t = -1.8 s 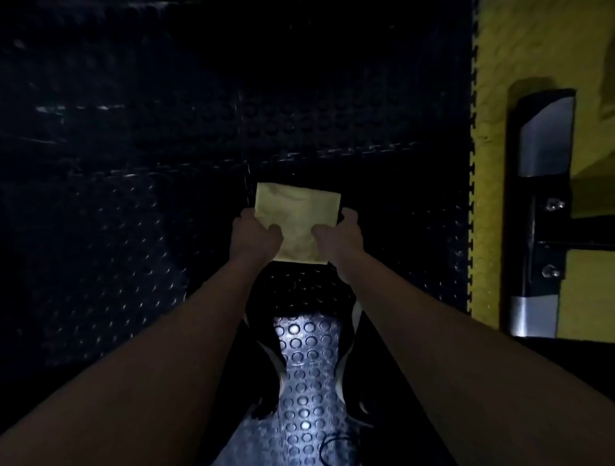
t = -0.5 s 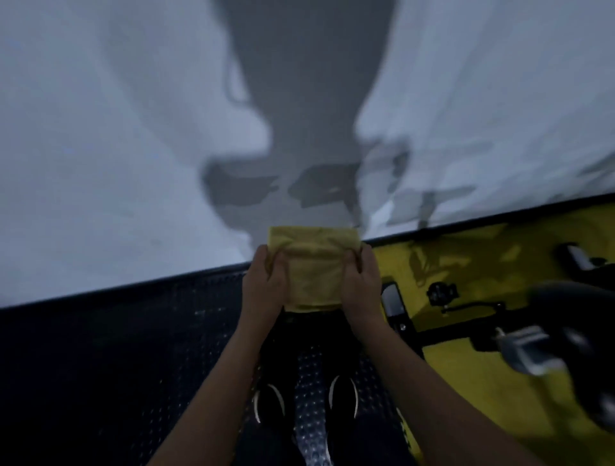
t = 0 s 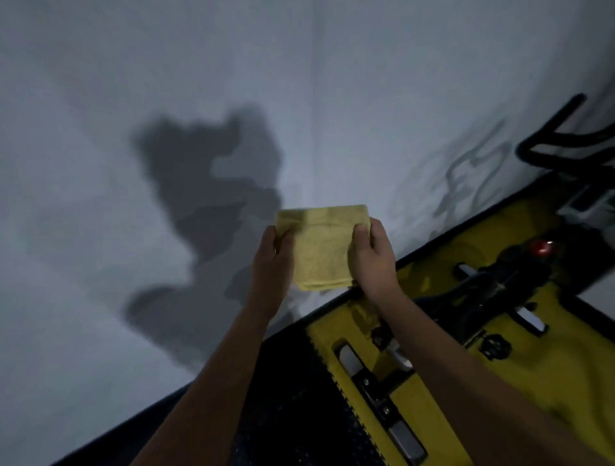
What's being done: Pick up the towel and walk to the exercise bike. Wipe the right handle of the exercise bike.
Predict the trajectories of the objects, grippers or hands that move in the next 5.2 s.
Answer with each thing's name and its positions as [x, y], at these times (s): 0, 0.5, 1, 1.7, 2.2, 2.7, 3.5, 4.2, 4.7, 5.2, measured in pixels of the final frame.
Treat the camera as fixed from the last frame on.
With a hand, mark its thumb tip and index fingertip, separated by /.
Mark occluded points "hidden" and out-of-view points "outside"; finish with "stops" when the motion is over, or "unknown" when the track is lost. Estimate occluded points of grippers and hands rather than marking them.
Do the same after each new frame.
yellow towel: [323, 246] [591, 187] outside outside outside outside outside outside outside outside
left hand: [289, 234]/[287, 247] [555, 161]/[541, 176] outside outside outside outside outside outside outside outside
right hand: [362, 225]/[350, 230] outside outside outside outside outside outside outside outside outside

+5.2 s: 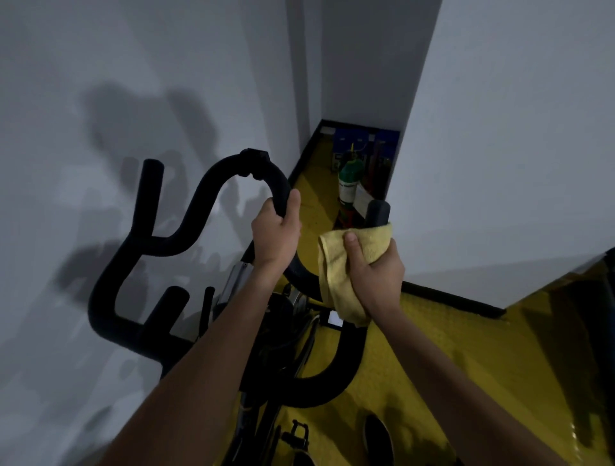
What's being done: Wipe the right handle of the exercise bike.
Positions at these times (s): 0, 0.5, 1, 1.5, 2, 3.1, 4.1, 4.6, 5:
yellow towel: [346, 269] [362, 244] [326, 386] [342, 324] [360, 235] [348, 259] [351, 288] [340, 330] [348, 270]
left hand: [293, 190]/[293, 213] [297, 193]/[298, 214] [299, 194]/[297, 217] [295, 190]/[290, 218] [293, 191]/[292, 215] [295, 191]/[294, 211] [226, 280]/[239, 302] [210, 288]/[186, 274] [199, 281]/[189, 284]
right hand: [351, 235]/[365, 237] [356, 221]/[366, 228] [331, 363]/[327, 357] [351, 285]/[351, 288] [367, 197]/[362, 207] [359, 219]/[371, 230] [350, 269]/[380, 259] [343, 307]/[368, 290] [353, 241]/[379, 239]

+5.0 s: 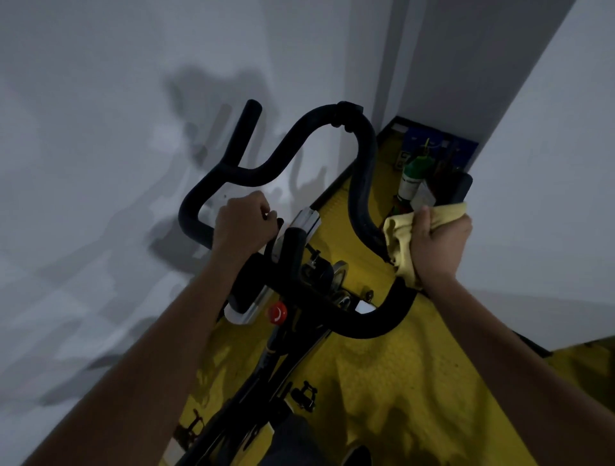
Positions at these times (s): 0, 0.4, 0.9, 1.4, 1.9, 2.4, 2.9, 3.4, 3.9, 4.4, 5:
yellow towel: [410, 236] [416, 231] [368, 330] [406, 256] [426, 208] [379, 318] [348, 347] [368, 320] [393, 291] [409, 241] [360, 192]
left hand: [275, 208]/[265, 210] [265, 205]/[255, 220] stops
right hand: [425, 206]/[450, 214] [432, 206]/[452, 210] [380, 301]/[382, 301] [429, 215]/[432, 232] [438, 172]/[465, 182] [376, 293]/[371, 301] [375, 314]/[353, 312] [386, 285]/[388, 289] [393, 245]/[403, 259] [433, 202]/[470, 197] [337, 198]/[378, 179]

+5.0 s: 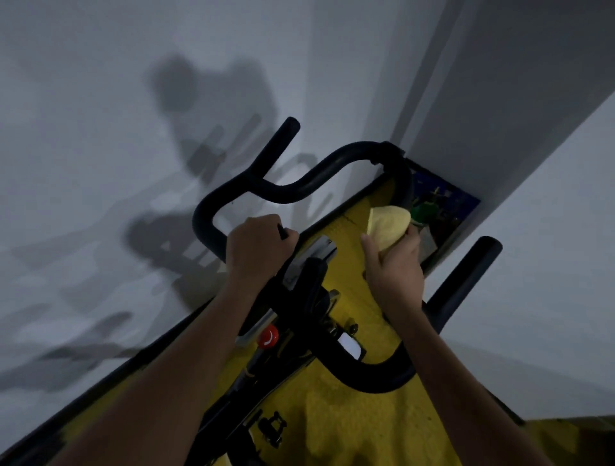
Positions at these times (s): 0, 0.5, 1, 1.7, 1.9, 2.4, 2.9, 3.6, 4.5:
yellow towel: [387, 233] [393, 199] [382, 246] [391, 200] [388, 235] [386, 229] [386, 250] [341, 359] [320, 343]
left hand: [286, 226]/[272, 242] [288, 225]/[270, 237] [287, 231]/[271, 242] [284, 229]/[268, 237] [284, 229]/[269, 238] [288, 231]/[273, 241] [287, 230]/[272, 239] [327, 254]/[308, 262] [326, 260]/[303, 262]
right hand: [365, 234]/[406, 223] [384, 184]/[404, 191] [367, 257]/[407, 237] [390, 185]/[400, 194] [370, 239]/[392, 241] [395, 201]/[397, 212] [372, 259]/[394, 259] [332, 352]/[320, 342] [291, 342]/[319, 333]

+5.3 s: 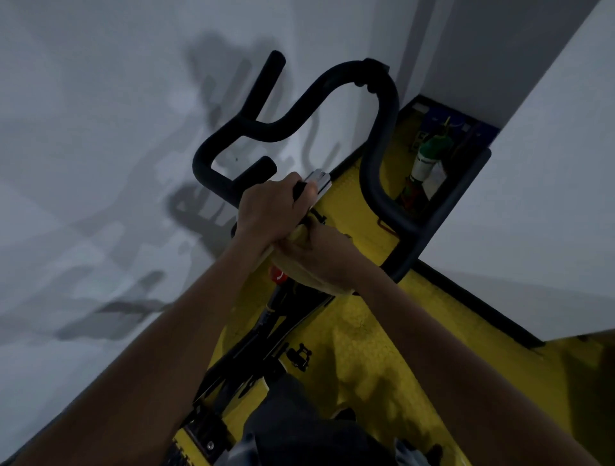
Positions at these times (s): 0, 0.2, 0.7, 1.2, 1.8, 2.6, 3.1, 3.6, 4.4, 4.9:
yellow towel: [306, 261] [309, 258] [319, 262] [324, 267] [309, 262] [347, 275] [316, 268] [340, 274] [378, 268] [324, 272]
right hand: [276, 238]/[290, 234] [287, 256]/[308, 250] [289, 269]/[312, 264] [296, 287]/[321, 239] [300, 250]/[311, 257] [321, 295]/[341, 271] [280, 265]/[289, 257] [308, 292]/[325, 266] [331, 311]/[345, 271] [280, 243]/[294, 257]

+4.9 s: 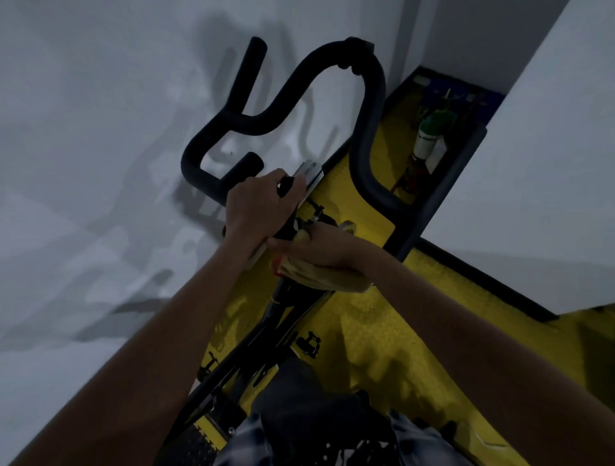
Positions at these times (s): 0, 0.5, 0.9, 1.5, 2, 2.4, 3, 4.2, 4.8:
yellow towel: [317, 266] [348, 269] [302, 260] [343, 269] [304, 264] [341, 269] [310, 257] [348, 269] [310, 264]
right hand: [270, 241]/[286, 253] [332, 298]/[344, 261] [275, 228]/[285, 251] [330, 298]/[340, 254] [273, 259]/[286, 250] [323, 294]/[338, 261] [287, 278]/[309, 247] [326, 296]/[338, 260] [278, 267]/[286, 254]

